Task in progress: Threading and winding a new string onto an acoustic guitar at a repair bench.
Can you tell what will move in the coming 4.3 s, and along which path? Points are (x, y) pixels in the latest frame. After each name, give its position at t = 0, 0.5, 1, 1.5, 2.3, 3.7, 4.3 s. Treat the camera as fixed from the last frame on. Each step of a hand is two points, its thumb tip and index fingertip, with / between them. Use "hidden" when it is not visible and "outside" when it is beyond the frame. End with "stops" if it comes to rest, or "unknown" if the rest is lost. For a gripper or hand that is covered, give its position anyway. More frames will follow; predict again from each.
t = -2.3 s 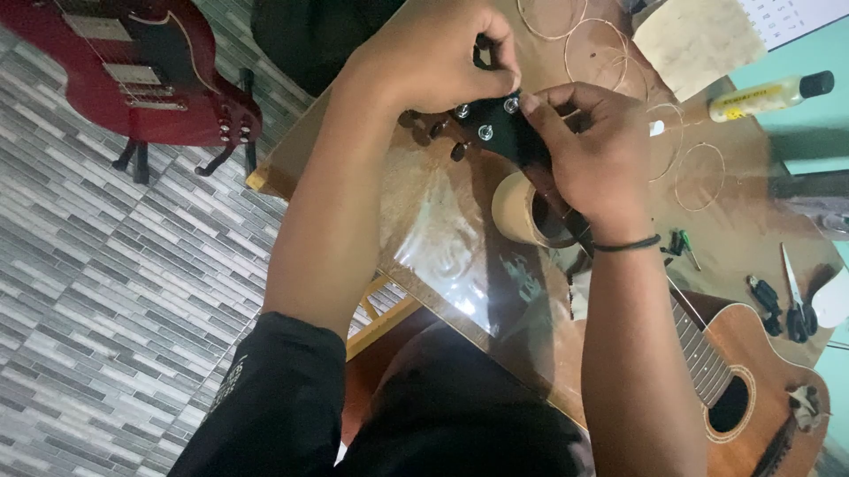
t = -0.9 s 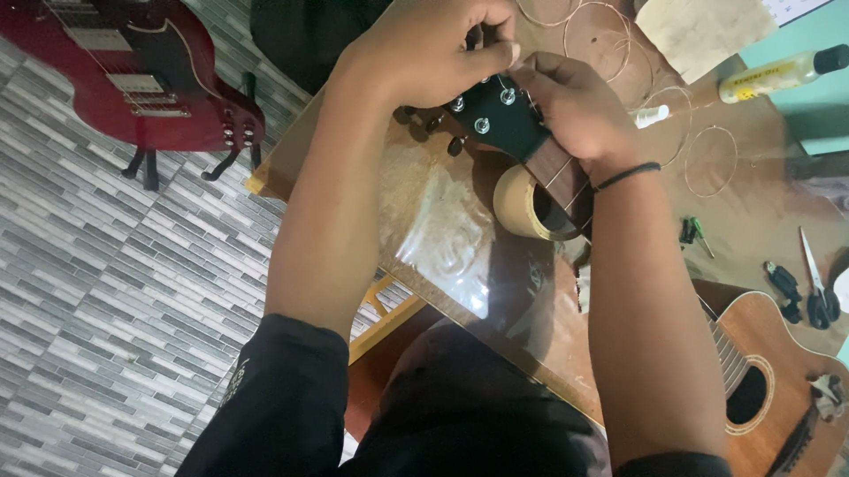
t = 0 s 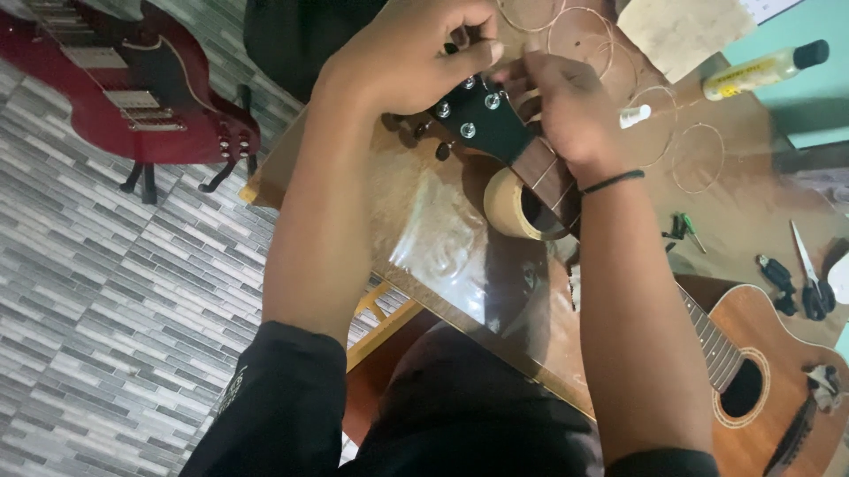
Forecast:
left hand: (491, 51)/(479, 58) (494, 41)/(471, 55) (493, 47)/(472, 57) (493, 43)/(469, 57) (491, 40)/(472, 52) (511, 23)/(492, 38) (512, 20)/(492, 35)
right hand: (527, 41)/(497, 86) (521, 94)/(489, 84) (521, 70)/(511, 105) (526, 60)/(487, 88) (534, 57)/(523, 100) (497, 106)/(499, 97) (503, 110)/(504, 110)

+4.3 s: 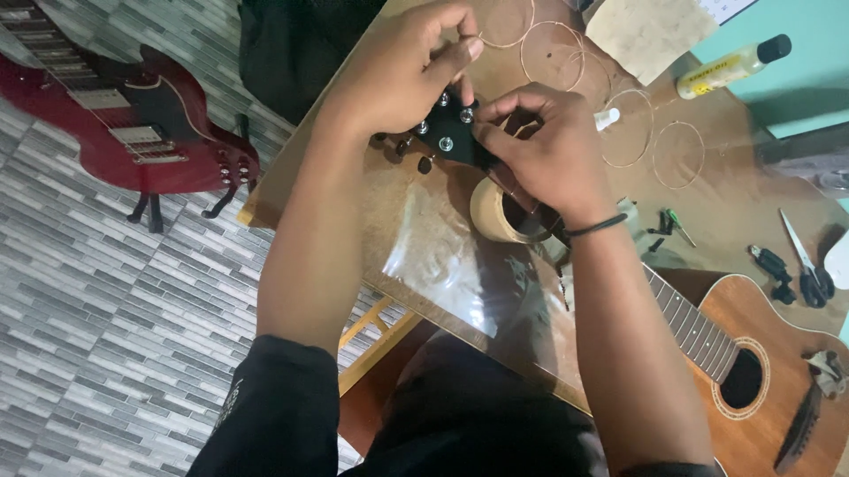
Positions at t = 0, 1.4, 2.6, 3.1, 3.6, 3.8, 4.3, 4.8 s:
left hand: (478, 43)/(461, 57) (482, 63)/(467, 84) (478, 62)/(460, 74) (485, 57)/(459, 80) (478, 60)/(458, 71) (478, 60)/(458, 79) (482, 44)/(467, 60) (477, 95)/(449, 101)
right hand: (479, 124)/(480, 124) (496, 73)/(476, 102) (506, 58)/(482, 110) (522, 49)/(484, 102) (519, 50)/(486, 119) (520, 53)/(473, 99) (463, 116)/(463, 105) (458, 123)/(469, 111)

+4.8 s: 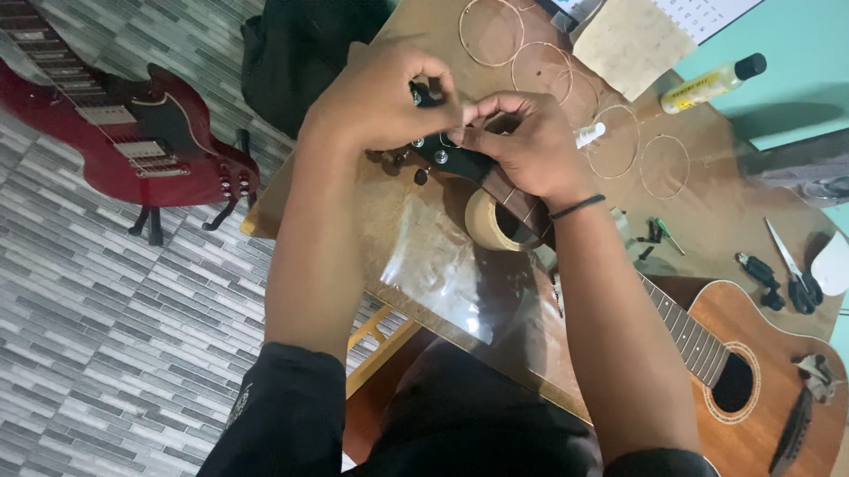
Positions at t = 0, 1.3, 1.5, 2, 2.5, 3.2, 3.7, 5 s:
thin metal guitar string: (454, 135) (463, 125) (472, 120) (468, 121) (471, 130) stops
left hand: (469, 110)/(443, 116) (479, 122)/(462, 125) (481, 112)/(483, 111) (464, 112)/(464, 114) (463, 108)/(457, 109) (462, 106)/(452, 112) stops
right hand: (452, 136)/(463, 125) (454, 134)/(459, 123) (455, 134)/(462, 123) (472, 137)/(462, 120) (497, 79)/(475, 123) (514, 68)/(469, 107) (515, 65)/(477, 126) (505, 74)/(470, 111)

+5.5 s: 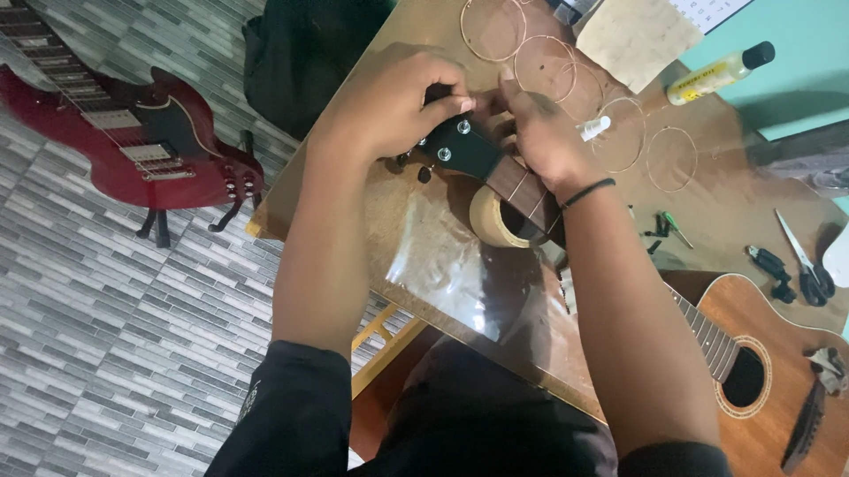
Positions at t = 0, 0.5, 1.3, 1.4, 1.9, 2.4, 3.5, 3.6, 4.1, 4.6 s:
thin metal guitar string: (476, 131) (475, 131) (475, 128) (475, 130) (477, 130) (482, 139) (480, 140) (481, 140) (485, 144) (558, 203)
left hand: (470, 101)/(451, 113) (466, 102)/(449, 114) (461, 102)/(449, 114) (460, 103)/(448, 116) (462, 103)/(449, 115) (466, 103)/(452, 113) (467, 105)/(454, 114) (467, 105)/(454, 115) (470, 102)/(451, 113) (495, 126)/(492, 84)
right hand: (503, 69)/(471, 115) (472, 115)/(462, 120) (475, 117)/(487, 114) (502, 149)/(472, 131) (475, 117)/(486, 123) (500, 137)/(495, 149) (492, 133)/(505, 159) (502, 124)/(501, 156) (526, 194)/(526, 166) (635, 281)/(647, 262)

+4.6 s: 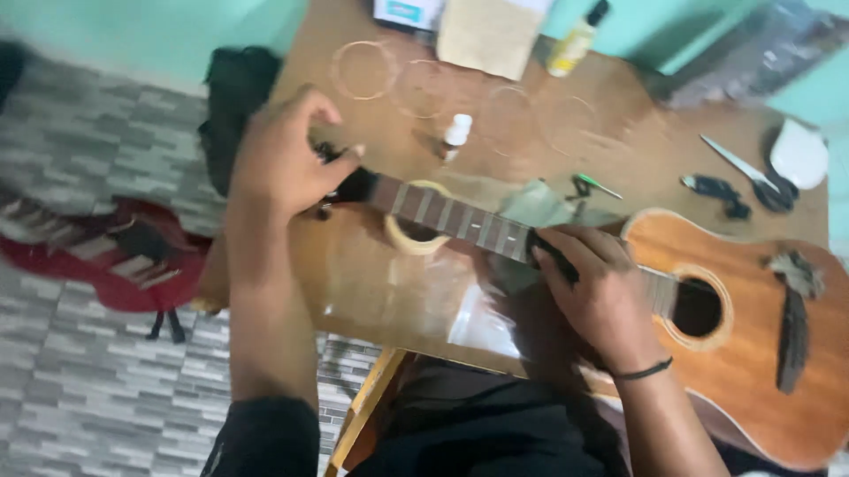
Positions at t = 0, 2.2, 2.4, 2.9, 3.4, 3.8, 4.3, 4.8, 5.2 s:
thin metal guitar string: (458, 203) (707, 289) (586, 248) (372, 175) (396, 161) stops
black guitar tuning key: (352, 153) (352, 153) (352, 153) (352, 153) (362, 144) stops
left hand: (359, 160)/(341, 128) outside (722, 408)/(762, 376) (330, 147)/(323, 150) (322, 137)/(305, 157) (334, 135)/(285, 155) (329, 136)/(283, 155) (330, 138)/(292, 157) (329, 141)/(295, 156)
right hand: (535, 252)/(537, 232) (738, 332)/(748, 301) (653, 307)/(668, 270) (446, 238)/(445, 200) (350, 133)/(361, 151) (342, 140)/(350, 154) (334, 115)/(343, 144) (350, 127)/(371, 155) (340, 141)/(347, 153)

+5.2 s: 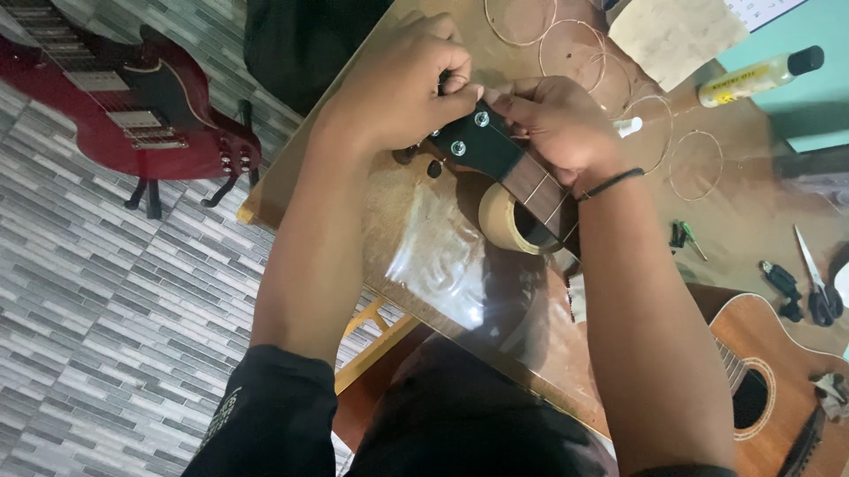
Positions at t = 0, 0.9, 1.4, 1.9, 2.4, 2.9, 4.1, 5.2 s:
thin metal guitar string: (496, 127) (487, 130) (479, 132) (484, 132) (489, 132) (487, 132) (495, 130) (665, 276)
black guitar tuning key: (495, 103) (487, 102) (487, 102) (486, 102) (487, 101) (486, 101) (489, 101) (555, 130)
left hand: (475, 90)/(435, 94) (480, 82)/(433, 90) (491, 80)/(442, 94) (494, 79)/(442, 91) (494, 78)/(441, 93) (472, 86)/(436, 95) (476, 87)/(478, 89) (631, 280)/(626, 234)
right hand: (486, 95)/(486, 112) (496, 109)/(494, 104) (481, 85)/(505, 111) (482, 92)/(503, 127) (475, 84)/(497, 113) (466, 92)/(502, 122) (473, 95)/(498, 121) (667, 317)/(688, 297)

